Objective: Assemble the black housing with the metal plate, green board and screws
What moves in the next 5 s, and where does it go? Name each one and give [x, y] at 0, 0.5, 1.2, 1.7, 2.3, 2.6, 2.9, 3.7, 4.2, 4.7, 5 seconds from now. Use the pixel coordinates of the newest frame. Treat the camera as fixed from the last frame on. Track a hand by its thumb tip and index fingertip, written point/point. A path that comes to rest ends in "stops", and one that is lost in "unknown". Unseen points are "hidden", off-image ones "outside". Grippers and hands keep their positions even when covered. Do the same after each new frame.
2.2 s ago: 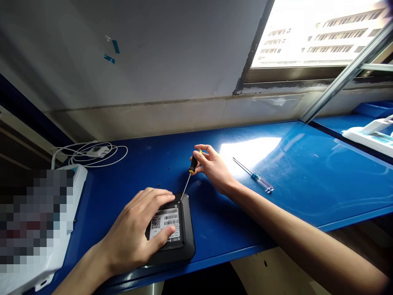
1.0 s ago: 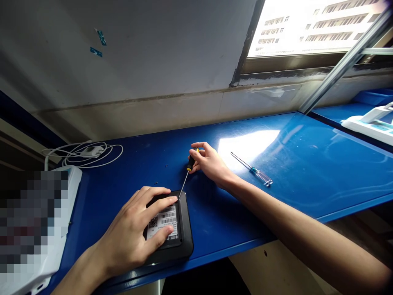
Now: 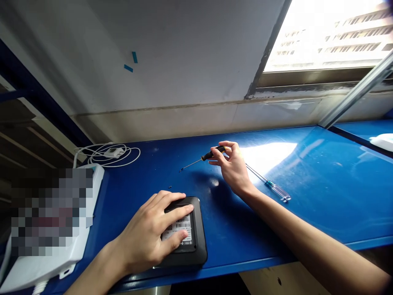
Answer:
black housing with labelled plate: [183, 231] [182, 230] [181, 230] [181, 232] [181, 231] [175, 232] stops
black and yellow screwdriver: [204, 158] [205, 165] [197, 193] [196, 195] [194, 167] [196, 166] [185, 189] [179, 198] [181, 191] [206, 173] [206, 174]
left hand: [180, 228]/[193, 208] [181, 221]/[188, 205] [177, 252]/[184, 213] outside/[197, 246] outside/[195, 247] [121, 277]/[151, 226] [132, 254]/[148, 231] [137, 262]/[152, 236] [149, 272]/[160, 239] [157, 279]/[161, 238] [162, 261]/[161, 206]
right hand: [210, 147]/[218, 145] [212, 146]/[211, 143] [192, 168]/[190, 164] [190, 172]/[188, 166] [200, 157]/[208, 152] [203, 154]/[208, 150] [191, 169]/[192, 163] [186, 179]/[185, 170] [188, 172]/[189, 165] [212, 152]/[215, 142] [210, 158]/[214, 145]

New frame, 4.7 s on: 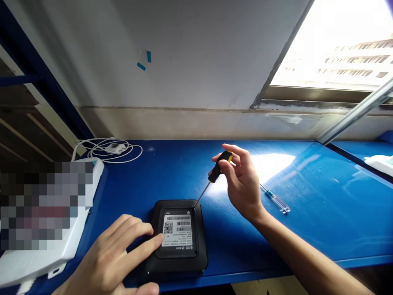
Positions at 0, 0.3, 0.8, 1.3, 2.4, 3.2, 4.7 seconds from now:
black housing with labelled plate: [177, 236] [175, 238] [173, 235] [194, 209] [194, 212] [194, 212] [188, 199]
black and yellow screwdriver: [212, 178] [213, 179] [214, 179] [227, 164] [226, 165] [225, 166] [224, 175]
left hand: [156, 285]/[162, 241] [158, 266]/[162, 207] [154, 265]/[159, 205] [184, 231]/[194, 202] [177, 237]/[194, 200] [179, 237]/[196, 199] [177, 219]/[190, 190]
right hand: [220, 158]/[223, 148] [218, 163]/[222, 150] [228, 163]/[221, 147] [239, 147]/[236, 137] [241, 147]/[237, 140] [243, 147]/[235, 135] [224, 155]/[229, 141]

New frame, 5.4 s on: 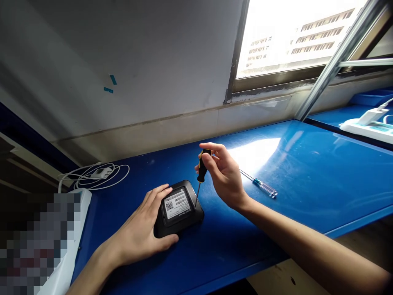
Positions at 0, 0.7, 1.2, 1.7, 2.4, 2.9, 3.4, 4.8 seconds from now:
black housing with labelled plate: [178, 207] [179, 207] [178, 207] [178, 207] [180, 206] [186, 209] stops
black and yellow screwdriver: [201, 178] [201, 178] [199, 178] [199, 178] [195, 174] [182, 187] [183, 188] [187, 186]
left hand: [172, 233]/[173, 189] [173, 235]/[174, 192] [173, 236]/[174, 191] [174, 235]/[174, 191] [177, 235]/[174, 188] [182, 240]/[179, 187] stops
right hand: [203, 154]/[200, 148] [209, 152]/[198, 142] [206, 154]/[199, 142] [203, 157]/[198, 139] [206, 154]/[204, 136] [190, 173]/[185, 156] [195, 169]/[185, 155] [188, 170]/[187, 158]

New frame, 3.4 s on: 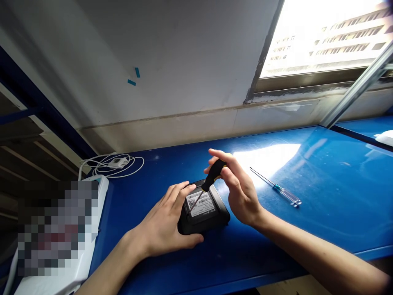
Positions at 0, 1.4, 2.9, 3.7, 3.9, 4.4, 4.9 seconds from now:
black and yellow screwdriver: [206, 185] [208, 184] [208, 178] [206, 181] [207, 181] [228, 162] [226, 162]
left hand: [198, 237]/[197, 185] [196, 239]/[196, 188] [196, 238]/[196, 189] [203, 247]/[186, 223] [200, 237]/[186, 222] [194, 234]/[185, 222] [193, 236]/[189, 218]
right hand: [221, 167]/[210, 152] [210, 167]/[209, 156] [216, 160]/[214, 151] [211, 164]/[209, 154] [211, 164]/[210, 153] [236, 142]/[236, 135] [233, 145]/[234, 137]

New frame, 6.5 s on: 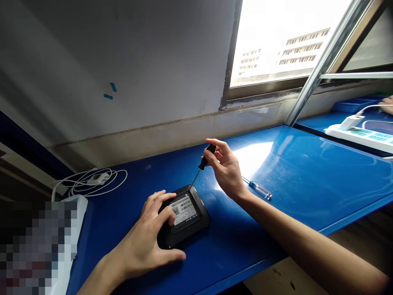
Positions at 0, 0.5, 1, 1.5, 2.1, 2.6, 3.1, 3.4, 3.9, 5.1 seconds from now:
black housing with labelled plate: [183, 215] [179, 207] [179, 206] [179, 207] [178, 206] [179, 207] [179, 207] [184, 210] [189, 216] [190, 216]
black and yellow screwdriver: [202, 166] [205, 169] [202, 174] [204, 175] [203, 175] [201, 174] [201, 176] [196, 176] [185, 186] [187, 187]
left hand: [178, 250]/[170, 229] [174, 233]/[167, 223] [174, 231]/[167, 222] [174, 231]/[167, 221] [174, 231]/[167, 221] [174, 232]/[167, 222] [174, 233]/[167, 222] [178, 239]/[177, 213] [182, 248]/[183, 202] [182, 249]/[185, 206]
right hand: [205, 151]/[207, 142] [206, 150]/[208, 139] [200, 156]/[200, 145] [206, 151]/[203, 149] [209, 150]/[202, 146] [203, 153]/[200, 146] [199, 156]/[198, 146] [197, 158]/[199, 146] [186, 175]/[188, 161] [194, 168]/[188, 160]

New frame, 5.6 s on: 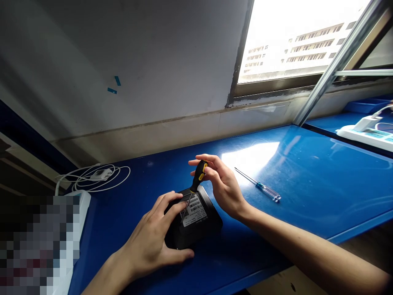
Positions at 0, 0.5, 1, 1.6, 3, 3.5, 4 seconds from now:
black and yellow screwdriver: [194, 188] [193, 188] [208, 170] [211, 188] [211, 195] stops
clear-handled screwdriver: [259, 185] [259, 185] [259, 185] [259, 185] [263, 187] [269, 180] [236, 208]
left hand: [186, 249]/[189, 206] [186, 250]/[190, 207] [184, 246]/[189, 211] [182, 241]/[189, 213] [189, 251]/[189, 212] [189, 249]/[189, 212] [186, 247]/[189, 214]
right hand: [203, 165]/[195, 159] [201, 167]/[193, 158] [212, 149]/[208, 144] [197, 175]/[198, 172] [264, 189]/[268, 186] [276, 175]/[276, 174] [246, 187]/[247, 193]

